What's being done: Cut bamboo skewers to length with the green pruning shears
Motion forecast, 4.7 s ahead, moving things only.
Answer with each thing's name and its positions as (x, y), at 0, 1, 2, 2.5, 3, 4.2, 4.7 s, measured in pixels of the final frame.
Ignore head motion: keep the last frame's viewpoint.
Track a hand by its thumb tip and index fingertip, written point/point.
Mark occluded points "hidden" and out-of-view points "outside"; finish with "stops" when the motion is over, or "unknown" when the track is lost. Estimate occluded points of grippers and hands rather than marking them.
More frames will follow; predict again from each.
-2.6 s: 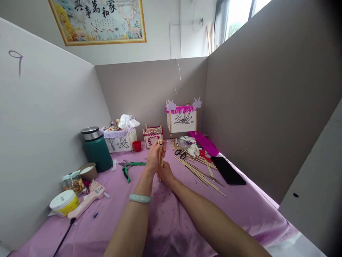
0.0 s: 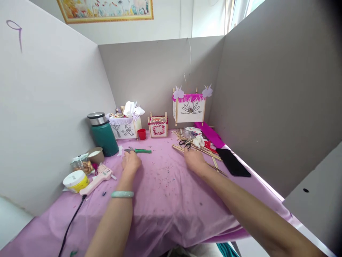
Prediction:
bundle of marked bamboo skewers: hidden (176, 143) (169, 142) (175, 142) (186, 150) (157, 143) (168, 142)
green pruning shears: (135, 151) (132, 142) (122, 136) (133, 151) (129, 154) (129, 154) (133, 153)
left hand: (139, 158)/(135, 155) (130, 146)/(127, 144) (120, 146)/(117, 141) (128, 156)/(127, 152) (164, 182)/(163, 170) (160, 141)/(161, 141) (132, 156)/(129, 157)

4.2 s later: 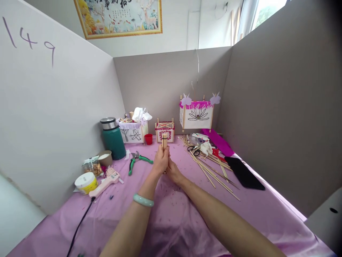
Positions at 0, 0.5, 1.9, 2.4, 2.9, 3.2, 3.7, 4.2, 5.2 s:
bundle of marked bamboo skewers: (165, 148) (176, 148) hidden (134, 149) (142, 152) (139, 151) (138, 156) (135, 163) (135, 163)
green pruning shears: (137, 159) (140, 158) (175, 154) stops
left hand: (167, 147)/(168, 147) (139, 161)/(136, 161) unknown
right hand: (163, 160)/(162, 152) (171, 156)/(171, 160) (165, 163)/(165, 162) (165, 167)/(163, 168) (164, 168)/(163, 169) (164, 168)/(163, 170) (164, 168)/(163, 169) (201, 166)/(203, 162) (178, 147)/(177, 145)

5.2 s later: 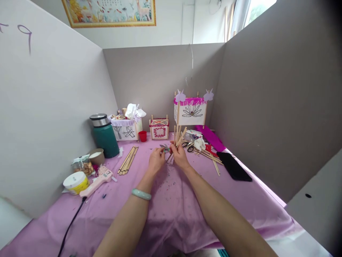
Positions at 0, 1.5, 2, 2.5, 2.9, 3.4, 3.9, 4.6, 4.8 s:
long bamboo skewer: hidden hidden (160, 148) (164, 147) (157, 151) (169, 148) (170, 146) (166, 145) (166, 144)
long bamboo skewer: hidden hidden (156, 146) (153, 161) (154, 168) stops
long bamboo skewer: hidden hidden (158, 148) (154, 159) (158, 162) stops
left hand: (164, 151)/(166, 149) (159, 145)/(160, 147) (161, 146)/(160, 147) (155, 151)/(153, 153) (151, 151)/(150, 143) (157, 153)/(158, 151) (156, 145)/(155, 146) (147, 142)/(147, 146) (148, 142)/(148, 143)

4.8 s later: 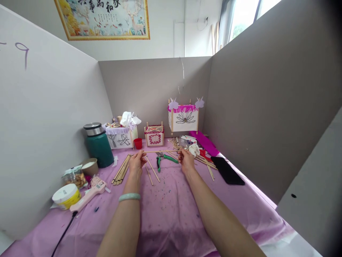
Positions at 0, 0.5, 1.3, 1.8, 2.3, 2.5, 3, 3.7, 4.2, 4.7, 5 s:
long bamboo skewer: (161, 151) (165, 151) (163, 152) (161, 152) (162, 152) (161, 151) (163, 151) (162, 153) (168, 154) (177, 157) (177, 157)
long bamboo skewer: (149, 176) (149, 176) (149, 176) (149, 176) (149, 176) (149, 176) (149, 176) (149, 176) (149, 176) (146, 166) (156, 164)
left hand: (143, 150)/(143, 151) (146, 151)/(144, 154) (146, 153)/(144, 150) (144, 150)/(142, 151) (144, 151)/(143, 148) (144, 151)/(143, 148) (144, 151)/(142, 149) (143, 151)/(141, 150) (143, 155)/(142, 156) (148, 165)/(146, 164) (160, 154)/(160, 156)
right hand: (181, 148)/(181, 149) (184, 146)/(184, 151) (183, 147)/(182, 149) (182, 146)/(183, 152) (182, 147)/(183, 151) (182, 147)/(183, 150) (181, 147)/(183, 151) (178, 149)/(178, 153) (172, 160)/(172, 162) (179, 156)/(179, 157) (171, 152)/(169, 154)

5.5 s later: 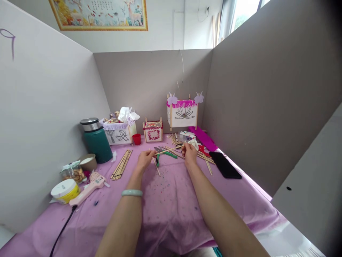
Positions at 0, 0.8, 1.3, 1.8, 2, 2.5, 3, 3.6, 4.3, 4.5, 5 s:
long bamboo skewer: (168, 150) (167, 147) (167, 145) stops
left hand: (157, 151)/(158, 155) (149, 148)/(148, 149) (147, 148)/(147, 146) (145, 147)/(144, 147) (146, 148)/(143, 145) (143, 147)/(142, 148) (143, 147)/(141, 148) (144, 147)/(142, 149) stops
right hand: (185, 140)/(184, 146) (188, 140)/(187, 143) (188, 141)/(188, 141) (186, 141)/(187, 143) (184, 142)/(185, 139) (183, 142)/(184, 139) (184, 141)/(185, 143) stops

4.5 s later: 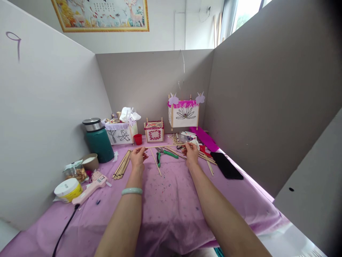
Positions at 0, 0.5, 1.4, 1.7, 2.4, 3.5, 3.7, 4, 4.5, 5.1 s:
long bamboo skewer: (166, 146) (165, 145) (165, 146) (165, 146) (163, 146) (153, 156) (162, 146) (166, 151) (147, 152) (150, 150)
long bamboo skewer: (156, 162) (156, 162) (156, 162) (156, 162) (156, 162) (156, 162) (156, 162) (156, 162) (156, 166) (155, 151)
left hand: (146, 146)/(143, 148) (147, 148)/(144, 147) (147, 148)/(143, 148) (146, 148)/(144, 148) (143, 146)/(141, 147) (151, 145)/(152, 142) (160, 150)/(160, 148) (163, 156)/(164, 154) (150, 153)/(149, 152) (152, 150)/(152, 150)
right hand: (185, 142)/(187, 144) (186, 141)/(187, 142) (184, 143)/(185, 141) (184, 143)/(185, 142) (182, 143)/(184, 146) (160, 162)/(160, 165) (166, 152)/(166, 151) (174, 146)/(172, 149) (157, 170)/(159, 170) (161, 161)/(161, 164)

